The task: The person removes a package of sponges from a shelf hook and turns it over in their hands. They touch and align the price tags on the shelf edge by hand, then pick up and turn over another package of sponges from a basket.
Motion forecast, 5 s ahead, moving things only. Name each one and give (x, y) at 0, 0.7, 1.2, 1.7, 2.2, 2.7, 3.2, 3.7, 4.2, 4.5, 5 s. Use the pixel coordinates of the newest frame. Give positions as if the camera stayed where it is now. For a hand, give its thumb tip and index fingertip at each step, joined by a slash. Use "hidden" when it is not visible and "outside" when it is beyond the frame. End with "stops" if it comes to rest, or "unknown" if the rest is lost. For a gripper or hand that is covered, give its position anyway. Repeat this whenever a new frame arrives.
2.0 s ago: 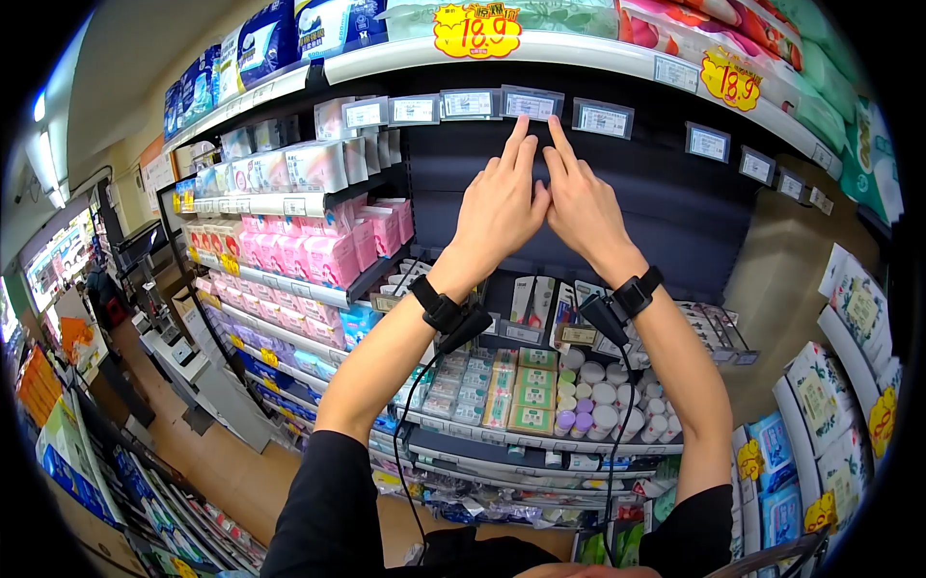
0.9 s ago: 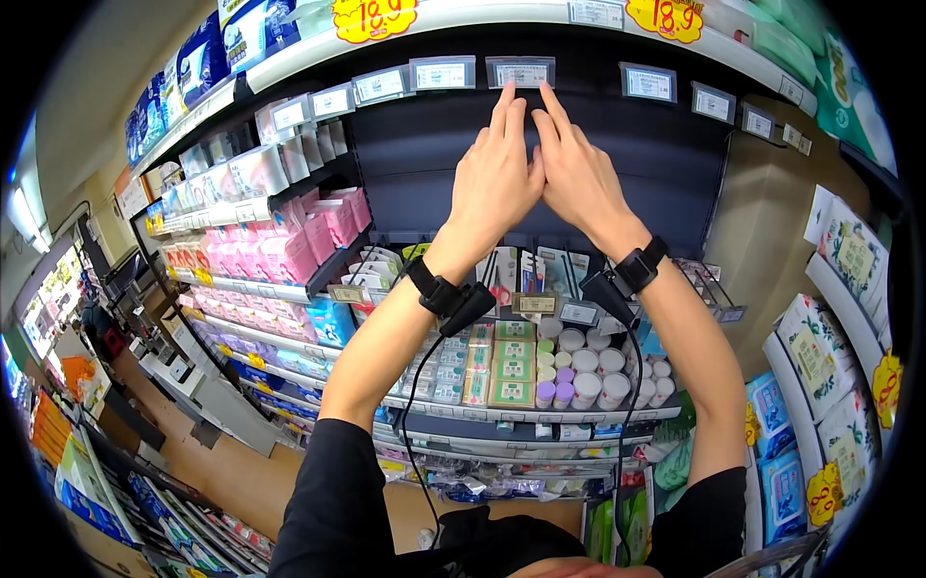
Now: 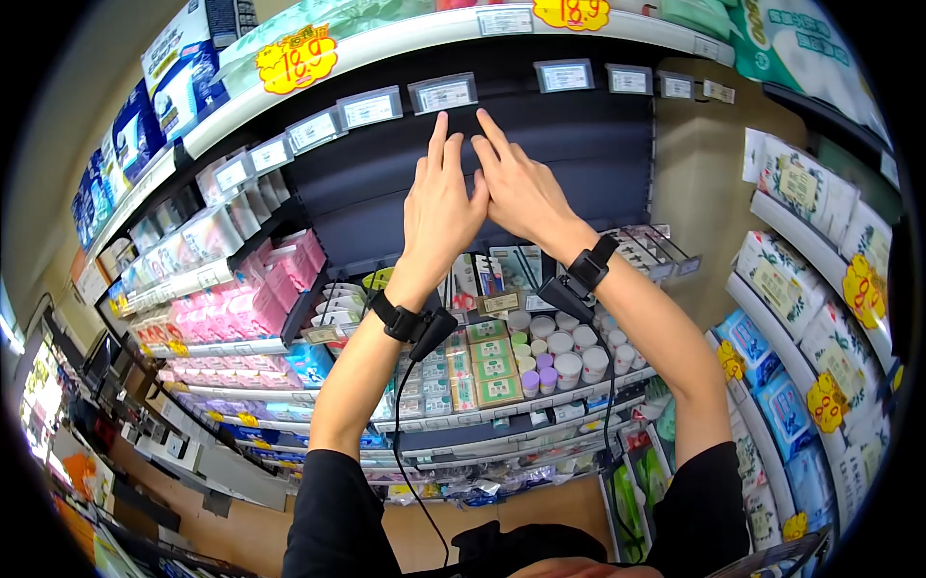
left hand: (479, 178)/(458, 137) (578, 160)/(567, 121) (590, 153)/(574, 116) (591, 152)/(573, 117) (608, 144)/(593, 99) (648, 153)/(633, 99) (643, 153)/(631, 98) (643, 153)/(631, 100) (683, 160)/(672, 102) (695, 165)/(685, 109) (701, 170)/(691, 114)
right hand: (487, 178)/(484, 146) (594, 157)/(598, 123) (593, 151)/(591, 119) (591, 151)/(591, 119) (602, 149)/(607, 119) (637, 146)/(646, 113) (634, 148)/(639, 118) (634, 148)/(638, 119) (663, 132)/(684, 99) (676, 131)/(689, 99) (675, 130)/(688, 98)

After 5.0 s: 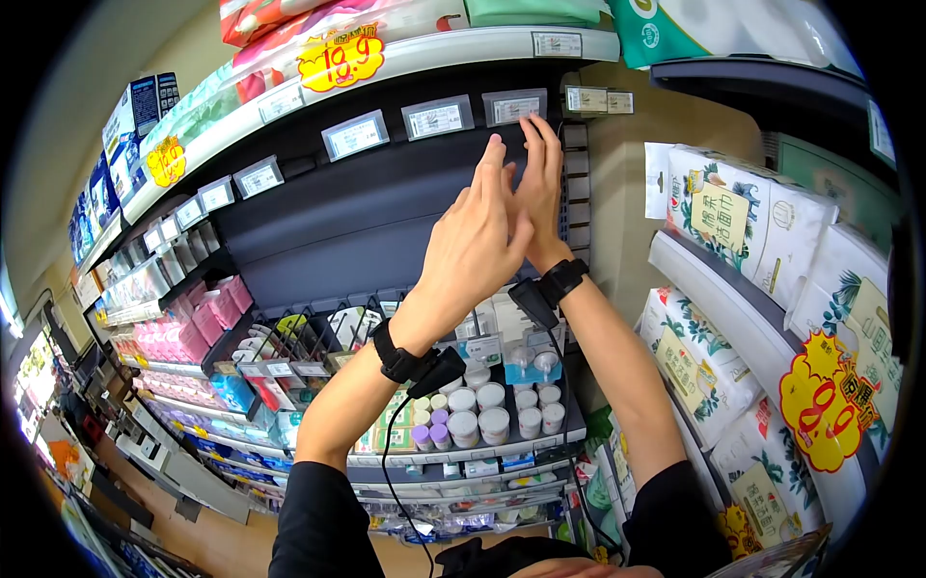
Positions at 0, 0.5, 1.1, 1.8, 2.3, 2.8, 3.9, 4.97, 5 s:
left hand: (522, 218)/(495, 143) (520, 224)/(487, 148) (510, 237)/(484, 163) (487, 243)/(460, 177) (421, 348)/(407, 302) (350, 494)/(343, 464) outside/(325, 572) unknown
right hand: (517, 166)/(526, 120) (523, 168)/(539, 123) (577, 141)/(611, 108) (569, 148)/(611, 110) (490, 262)/(470, 240) (441, 497)/(429, 464) outside unknown

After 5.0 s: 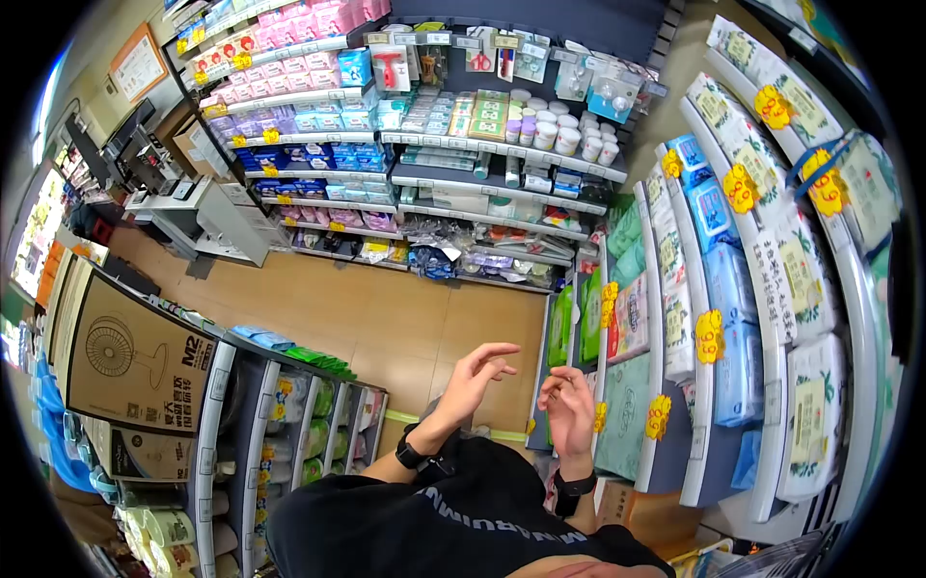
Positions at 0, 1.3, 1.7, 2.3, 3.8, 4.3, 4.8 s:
blue and yellow sponge package: hidden outside outside outside outside (622, 549) (554, 445)
left hand: (500, 363)/(513, 349) (512, 539)/(533, 540) outside outside outside (614, 560)/(630, 535) (508, 453)/(517, 424)
right hand: (566, 391)/(556, 369) outside outside outside outside outside (572, 505)/(595, 478)

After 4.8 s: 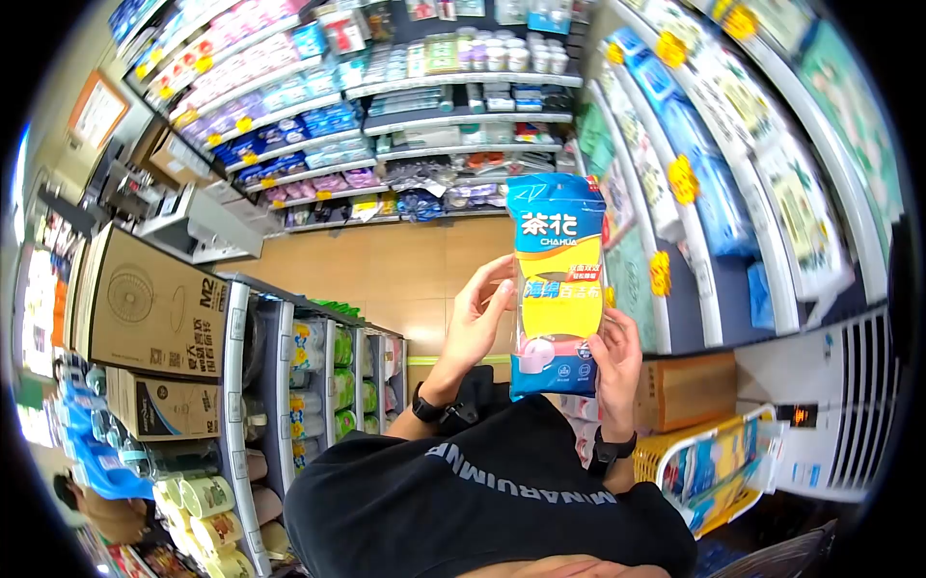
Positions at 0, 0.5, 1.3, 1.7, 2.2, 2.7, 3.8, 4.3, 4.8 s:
blue and yellow sponge package: (557, 285) (483, 224) (479, 219) (469, 237) (464, 233) (478, 226) (471, 223) (475, 228) (477, 233)
left hand: (510, 284)/(513, 258) (434, 234)/(435, 213) (439, 225)/(441, 208) (447, 234)/(456, 228) (453, 230)/(446, 221) (432, 223)/(441, 212) (428, 222)/(435, 212) stops
right hand: (591, 337)/(606, 309) (508, 267)/(526, 232) (501, 250)/(517, 224) (480, 255)/(482, 236) (478, 248)/(487, 222) (505, 240)/(515, 221) (493, 240)/(504, 218) (496, 244)/(509, 222) (501, 249)/(515, 225)

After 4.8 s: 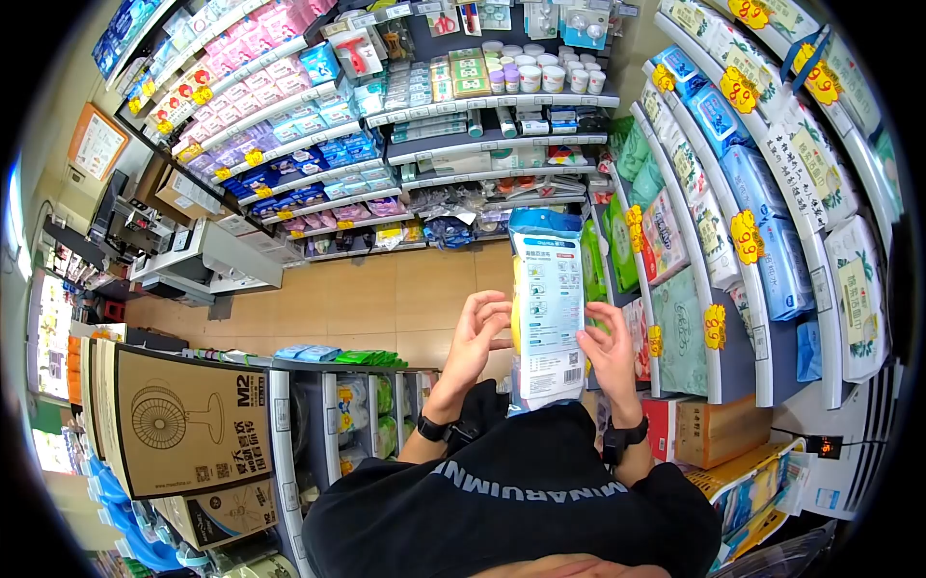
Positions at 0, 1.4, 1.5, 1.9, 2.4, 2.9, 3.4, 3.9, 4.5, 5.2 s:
blue and yellow sponge package: (547, 311) (546, 308) (543, 308) (548, 287) (576, 199) (606, 126) (617, 102) (616, 39) outside outside
left hand: (504, 316)/(500, 295) (515, 316)/(515, 302) (514, 315)/(516, 302) (521, 294)/(521, 281) (557, 242)/(549, 223) (593, 178)/(584, 161) (610, 150)/(600, 133) (609, 87)/(589, 63) outside outside
right hand: (579, 336)/(591, 306) (582, 333)/(587, 306) (582, 334)/(585, 306) (575, 352)/(584, 319) (602, 268)/(609, 240) (633, 195)/(640, 172) (648, 173)/(647, 160) (644, 99)/(643, 90) (636, 8)/(649, 4) outside

